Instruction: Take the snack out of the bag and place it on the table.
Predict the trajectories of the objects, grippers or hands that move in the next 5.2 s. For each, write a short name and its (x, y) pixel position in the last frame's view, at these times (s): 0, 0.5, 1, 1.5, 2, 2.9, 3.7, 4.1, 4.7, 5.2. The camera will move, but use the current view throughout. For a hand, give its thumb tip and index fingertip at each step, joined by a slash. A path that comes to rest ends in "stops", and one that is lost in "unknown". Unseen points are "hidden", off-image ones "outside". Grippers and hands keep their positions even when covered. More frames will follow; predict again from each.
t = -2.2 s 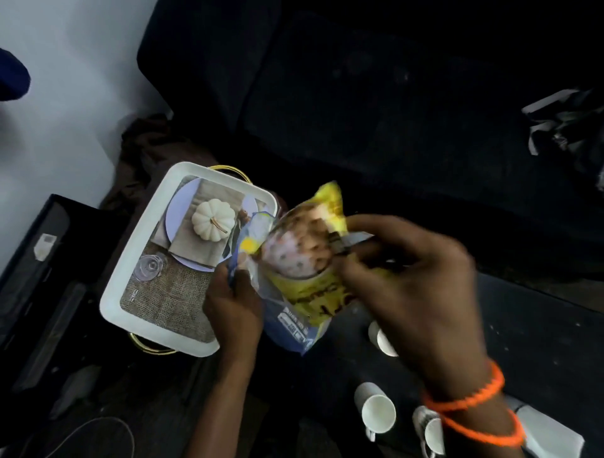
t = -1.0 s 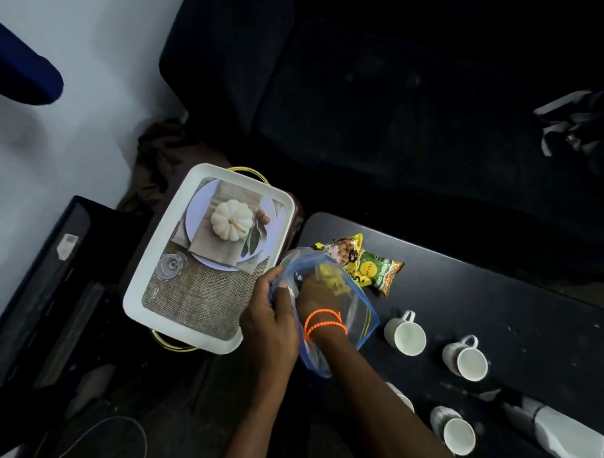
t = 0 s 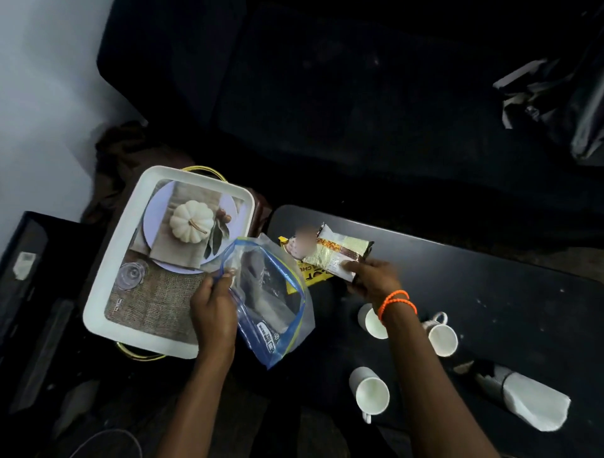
clear zip bag with blue seal: (269, 300) (291, 301) (335, 289) (398, 273) (572, 365) outside hidden hidden hidden hidden
brown and orange mixture packet: (337, 253) (345, 251) (345, 251) (345, 251) (345, 251) (345, 251) (345, 251) (345, 251) (342, 253) (484, 257)
left hand: (230, 272)/(236, 268) (251, 264)/(266, 288) (322, 257)/(328, 257) (389, 275)/(398, 264) (555, 362)/(568, 360) outside outside (368, 228)/(369, 218) (323, 240)/(328, 249) (435, 244)/(428, 259)
right hand: (342, 267)/(347, 266) (342, 271)/(352, 249) (342, 302)/(340, 285) (429, 281)/(429, 271) (574, 366)/(581, 350) outside outside (478, 258)/(490, 246) (338, 257)/(347, 250) (485, 286)/(488, 265)

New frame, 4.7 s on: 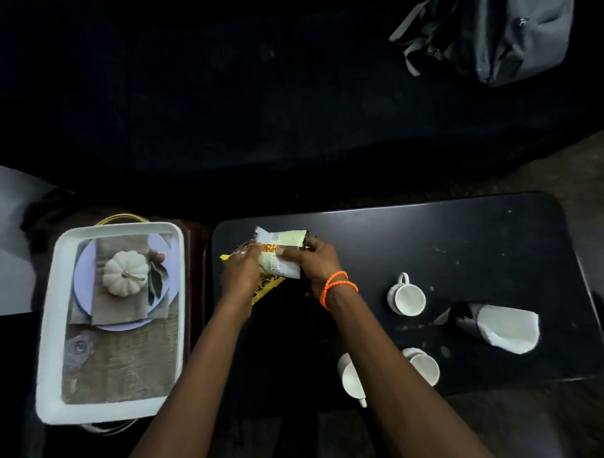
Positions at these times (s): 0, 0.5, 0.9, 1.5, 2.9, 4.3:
yellow soya chunks packet: (260, 281) (260, 281) (260, 281) (260, 281) (260, 281) (259, 265)
green snack packet: (299, 254) (299, 254) (299, 254) (299, 254) (356, 237) (355, 235)
brown and orange mixture packet: (280, 252) (419, 207) (428, 232) (422, 231) stops
left hand: (258, 246)/(267, 253) (368, 212)/(364, 228) (424, 224)/(420, 205) (422, 238)/(422, 217) (361, 247)/(357, 216) (250, 252)/(233, 243)
right hand: (277, 258)/(285, 247) (429, 234)/(425, 213) (438, 239)/(440, 216) (428, 250)/(425, 226) (362, 250)/(367, 219) (296, 252)/(305, 239)

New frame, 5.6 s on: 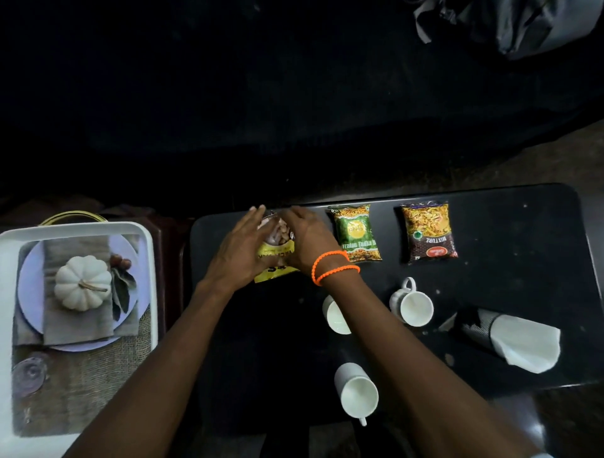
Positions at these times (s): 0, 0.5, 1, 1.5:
yellow soya chunks packet: (274, 246) (279, 242) (280, 250) (286, 249)
left hand: (282, 258)/(274, 217) (283, 270)/(275, 219) (280, 280)/(272, 224) (291, 266)/(282, 222)
right hand: (281, 258)/(281, 216) (288, 256)/(283, 221) (292, 259)/(286, 225) (352, 231)/(360, 212)

